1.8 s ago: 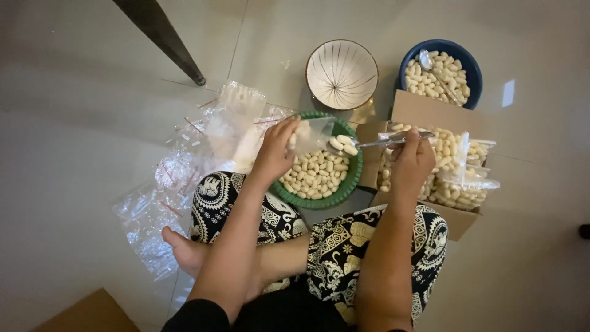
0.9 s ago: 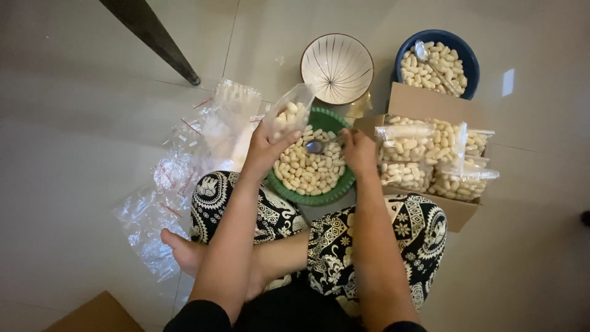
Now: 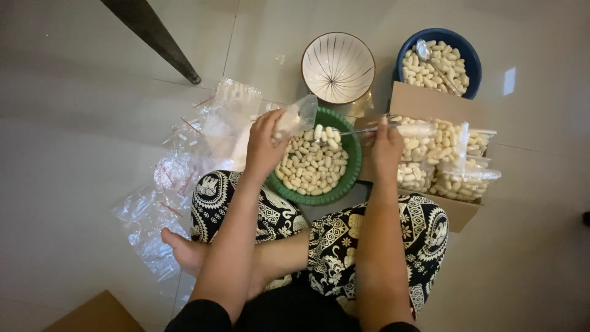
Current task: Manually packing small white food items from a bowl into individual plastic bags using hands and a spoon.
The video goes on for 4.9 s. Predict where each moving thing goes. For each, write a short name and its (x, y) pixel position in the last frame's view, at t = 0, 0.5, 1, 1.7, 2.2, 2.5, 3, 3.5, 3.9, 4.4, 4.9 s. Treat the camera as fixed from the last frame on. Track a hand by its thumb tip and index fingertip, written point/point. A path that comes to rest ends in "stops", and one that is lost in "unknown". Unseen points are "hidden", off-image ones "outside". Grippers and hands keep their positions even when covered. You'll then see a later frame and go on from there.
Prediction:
clear plastic bag of white snacks: (295, 118) (316, 137) (320, 137) (299, 125) (291, 122) (293, 116) (292, 125) (313, 134) (304, 126) (294, 130) (279, 122)
metal spoon: (357, 132) (364, 132) (367, 136) (392, 133) (339, 128) (322, 135) (361, 132) (351, 124) (376, 116) (345, 133) (323, 138)
left hand: (291, 138)/(284, 111) (301, 153)/(309, 124) (305, 151)/(315, 125) (284, 141)/(288, 116) (289, 139)/(281, 114) (285, 136)/(279, 116) (282, 138)/(284, 117) (300, 147)/(301, 125) (292, 136)/(290, 117) (266, 122)/(265, 107) (268, 134)/(262, 103)
right hand: (386, 119)/(370, 126) (393, 117)/(376, 127) (394, 118)/(382, 132) (440, 118)/(418, 126) (347, 121)/(344, 129) (341, 121)/(332, 131) (396, 118)/(379, 125) (365, 121)/(350, 122) (415, 120)/(398, 119) (358, 129)/(353, 134) (335, 136)/(335, 138)

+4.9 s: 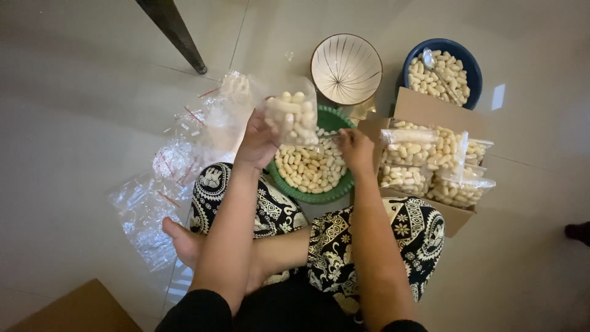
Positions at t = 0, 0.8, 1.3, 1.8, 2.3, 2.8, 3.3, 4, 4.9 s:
clear plastic bag of white snacks: (292, 114) (303, 115) (311, 138) (320, 140) (305, 124) (320, 133) (318, 144) (320, 146) (313, 146)
metal spoon: (330, 135) (368, 138) (383, 133) (363, 134) (372, 126) hidden hidden hidden hidden
left hand: (281, 126)/(276, 95) (294, 135)/(286, 106) (302, 148)/(311, 124) (308, 154)/(308, 129) (295, 141)/(295, 114) (305, 148)/(305, 124) (322, 137)/(319, 134) (325, 138)/(320, 126) (317, 131)/(309, 127)
right hand: (342, 134)/(342, 136) (392, 128)/(387, 135) (425, 128)/(416, 133) (368, 136)/(365, 138) (378, 128)/(379, 139) (329, 162)/(345, 104) (330, 130)/(326, 127) (328, 129)/(337, 128) (323, 131)/(320, 132)

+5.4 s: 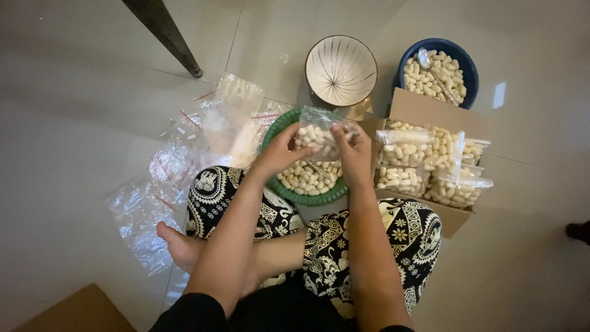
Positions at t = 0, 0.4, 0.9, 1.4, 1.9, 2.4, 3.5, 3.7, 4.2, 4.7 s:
clear plastic bag of white snacks: (321, 135) (312, 140) (307, 142) (308, 139) (309, 132) (306, 129) (301, 136) (307, 141) (315, 145) (318, 150)
left hand: (315, 153)/(303, 128) (312, 142)/(309, 130) (314, 141)/(308, 138) (308, 146)/(309, 128) (295, 151)/(299, 142) (299, 139)/(282, 142) (290, 146)/(300, 139) (297, 147)/(307, 143) (304, 151)/(296, 155) (303, 154)/(298, 156)
right hand: (331, 126)/(330, 131) (323, 134)/(318, 139) (312, 142)/(314, 136) (316, 140)/(315, 143) (312, 151)/(312, 150) (313, 149)/(312, 150) (311, 157)/(314, 137) (314, 151)/(319, 146) (323, 137)/(332, 149) (335, 144)/(336, 151)

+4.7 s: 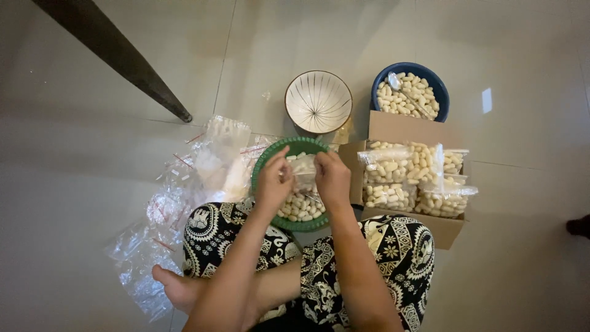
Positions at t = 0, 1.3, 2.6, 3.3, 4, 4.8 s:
clear plastic bag of white snacks: (303, 172) (296, 188) (303, 160) (303, 184) (302, 204) (299, 215)
left hand: (290, 178)/(285, 180) (295, 178)/(299, 174) (287, 166)/(294, 142) (294, 170)/(305, 169) (300, 193)/(312, 196) (300, 204)/(314, 200)
right hand: (319, 165)/(320, 171) (303, 186)/(313, 155) (327, 149)/(323, 146) (309, 175)/(328, 146) (386, 166)/(375, 158) (384, 166)/(364, 171)

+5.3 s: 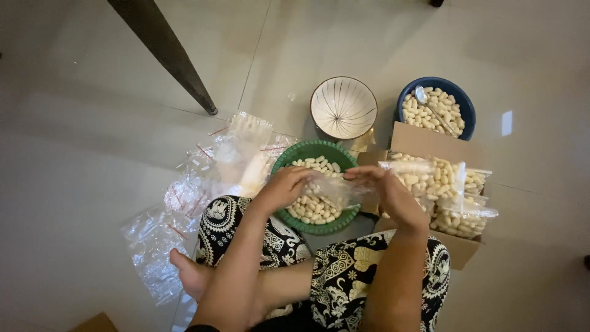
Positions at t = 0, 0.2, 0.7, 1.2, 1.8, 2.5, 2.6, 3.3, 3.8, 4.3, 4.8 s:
clear plastic bag of white snacks: (320, 191) (318, 186) (326, 182) (331, 184) (319, 173) (329, 176) (330, 177) (321, 176) (318, 186) (325, 185) (331, 178)
left hand: (304, 177)/(319, 171) (296, 177)/(316, 167) (296, 175)/(318, 165) (304, 180)/(323, 166) (305, 174)/(304, 156) (312, 169)/(316, 172) (317, 173)/(318, 174) (300, 159)/(311, 160) (302, 169)/(303, 164) (304, 177)/(299, 191) (317, 199)/(313, 168)
right hand: (392, 164)/(350, 170) (354, 199)/(353, 191) (367, 168)/(368, 156) (379, 161)/(384, 162) (321, 171)/(323, 167) (364, 158)/(359, 160) (369, 157)/(359, 161) (349, 162)/(338, 162) (339, 171)/(334, 170) (337, 170)/(337, 172) (359, 159)/(354, 166)

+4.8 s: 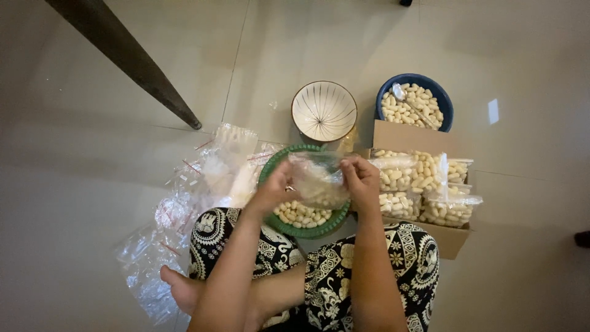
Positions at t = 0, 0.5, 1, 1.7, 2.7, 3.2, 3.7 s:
clear plastic bag of white snacks: (318, 180) (306, 169) (305, 165) (309, 167) (305, 147) (303, 153) (308, 180)
left hand: (306, 202)/(300, 172) (303, 179)/(308, 176) (296, 174)/(299, 175) (299, 174)/(294, 172) (288, 159)/(280, 165) (296, 167)/(290, 157) (290, 176)/(294, 168)
right hand: (344, 160)/(339, 167) (325, 166)/(321, 171) (325, 164)/(331, 162) (313, 180)/(321, 153) (317, 167)/(319, 165) (317, 171)/(328, 143) (328, 181)/(323, 170)

